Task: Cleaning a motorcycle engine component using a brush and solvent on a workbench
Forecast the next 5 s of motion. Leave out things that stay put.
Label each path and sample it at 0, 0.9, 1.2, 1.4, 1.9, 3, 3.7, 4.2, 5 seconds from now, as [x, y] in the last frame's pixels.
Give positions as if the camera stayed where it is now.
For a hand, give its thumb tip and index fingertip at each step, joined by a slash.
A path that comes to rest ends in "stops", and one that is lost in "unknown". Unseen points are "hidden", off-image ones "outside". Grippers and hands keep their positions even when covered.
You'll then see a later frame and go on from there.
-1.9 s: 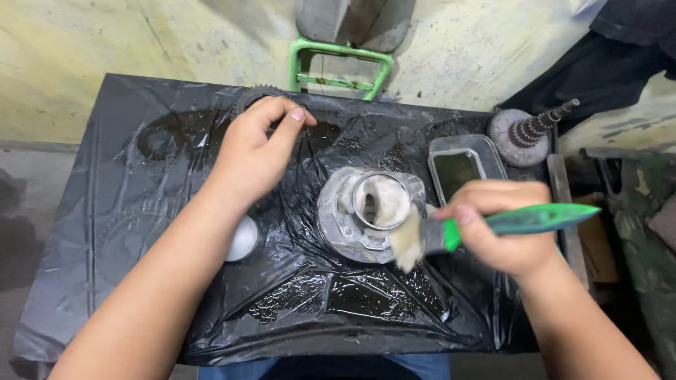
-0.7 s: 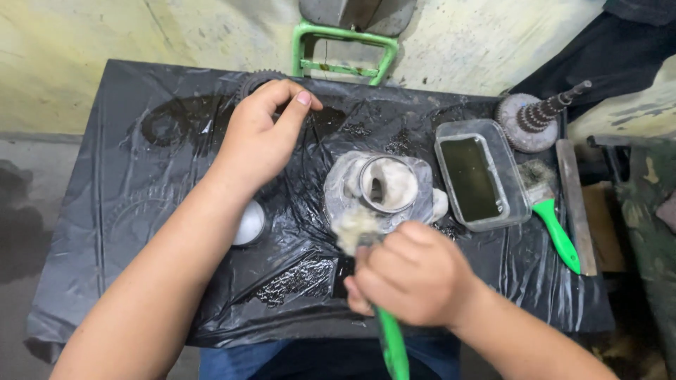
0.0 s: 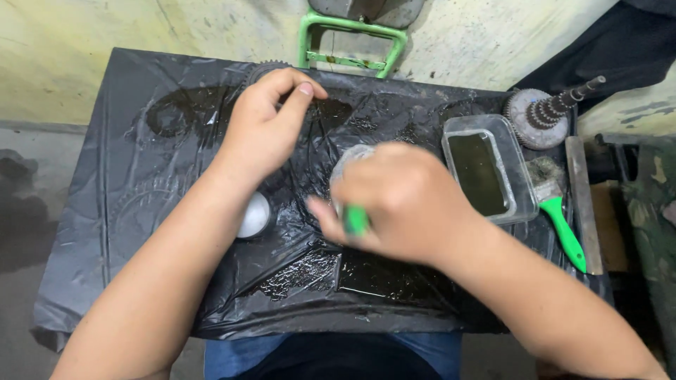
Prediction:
green-handled paintbrush with pale bristles: [356, 218] [387, 85] [419, 87] [420, 85] [410, 86] [431, 90] [448, 90] stops
right hand: [311, 204]/[351, 215] [373, 74]/[414, 93] [397, 71]/[439, 109] [399, 68]/[431, 106] [393, 70]/[408, 107] [408, 69]/[407, 110] [429, 58]/[422, 103] [423, 74]/[422, 108] [428, 64]/[415, 105]

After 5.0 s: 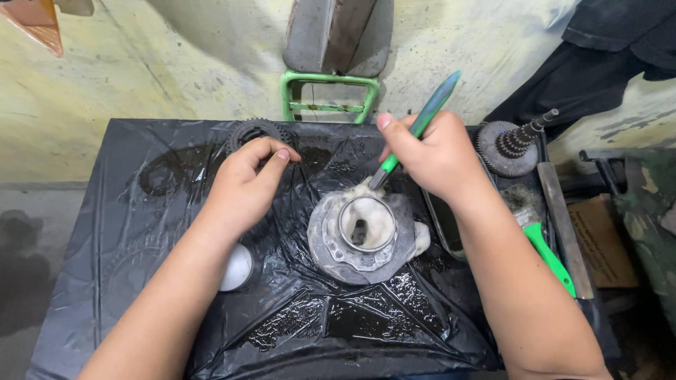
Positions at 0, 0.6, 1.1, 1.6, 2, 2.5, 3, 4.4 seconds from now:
green-handled paintbrush with pale bristles: [406, 141] [419, 139] [399, 142] [391, 140] [400, 138] [386, 153] [378, 160] [393, 238]
right hand: [387, 118]/[381, 153] [400, 107]/[394, 144] [384, 127]/[385, 150] [373, 122]/[379, 149] [377, 121]/[388, 152] [355, 132]/[389, 173] [349, 144]/[387, 177] [368, 237]/[395, 256]

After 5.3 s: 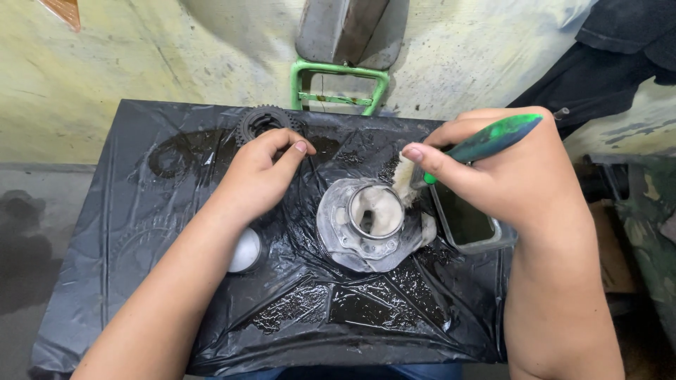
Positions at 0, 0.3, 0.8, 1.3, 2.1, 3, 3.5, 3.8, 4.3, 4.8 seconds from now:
green-handled paintbrush with pale bristles: [452, 160] [432, 160] [455, 173] [437, 165] [468, 204] [477, 211] [470, 224] [471, 223] [466, 252] [452, 215]
left hand: [302, 147]/[312, 153] [301, 145]/[312, 150] [328, 166]/[333, 165] [329, 169]/[328, 173] [333, 172]/[332, 177] [333, 169]/[335, 177] [334, 170]/[336, 178] [333, 171]/[335, 179] [334, 172]/[336, 179] [335, 165]/[339, 172]
right hand: [408, 152]/[425, 159] [393, 157]/[410, 166] [429, 166]/[436, 178] [424, 153]/[424, 173] [451, 189]/[442, 200] [478, 189]/[457, 207] [469, 206]/[456, 228] [477, 196]/[450, 223] [463, 229]/[439, 253] [453, 197]/[438, 212]

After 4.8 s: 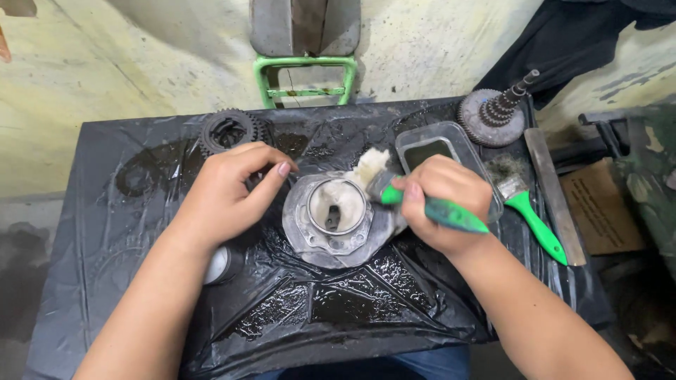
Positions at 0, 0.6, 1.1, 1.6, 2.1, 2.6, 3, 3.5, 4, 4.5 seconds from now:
green-handled paintbrush with pale bristles: [412, 201] [396, 263] [411, 191] [425, 250] [439, 195] [413, 194] [435, 222] [421, 251] [423, 185] [412, 258]
right hand: [407, 182]/[399, 198] [385, 249]/[370, 264] [410, 172]/[396, 185] [416, 233]/[401, 252] [441, 166]/[421, 191] [407, 177]/[393, 182] [429, 204]/[411, 221] [412, 235]/[396, 252] [422, 162]/[402, 176] [400, 239]/[387, 264]

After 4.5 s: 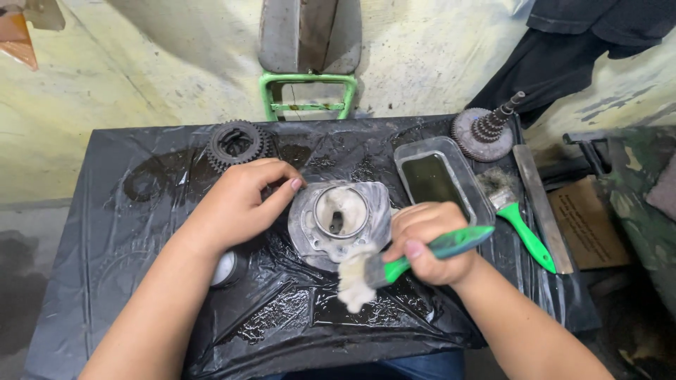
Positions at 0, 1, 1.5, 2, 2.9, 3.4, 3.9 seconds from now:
green-handled paintbrush with pale bristles: [412, 260] [433, 234] [428, 224] [430, 222] [425, 237] [427, 232] [425, 227]
right hand: [402, 241]/[389, 266] [432, 209]/[415, 237] [423, 205]/[408, 223] [428, 204]/[415, 224] [416, 219]/[404, 232] [423, 206]/[408, 237] [426, 194]/[409, 229]

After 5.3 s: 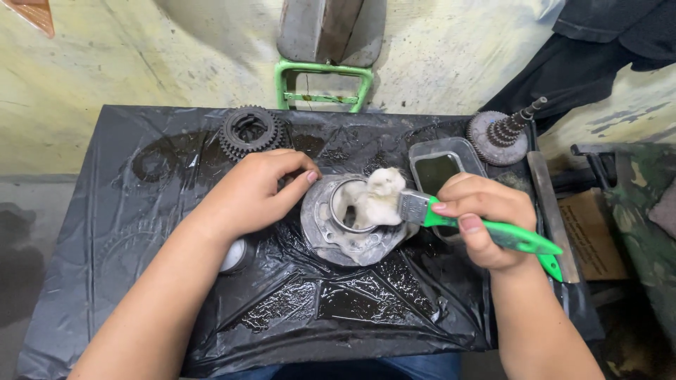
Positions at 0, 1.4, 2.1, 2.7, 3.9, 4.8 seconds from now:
green-handled paintbrush with pale bristles: [456, 216] [455, 186] [438, 187] [422, 194] [432, 189] [461, 177]
right hand: [464, 217]/[437, 216] [468, 166]/[446, 175] [482, 180]/[436, 170] [457, 179]/[420, 179] [463, 159]/[431, 174] [492, 153]/[460, 161]

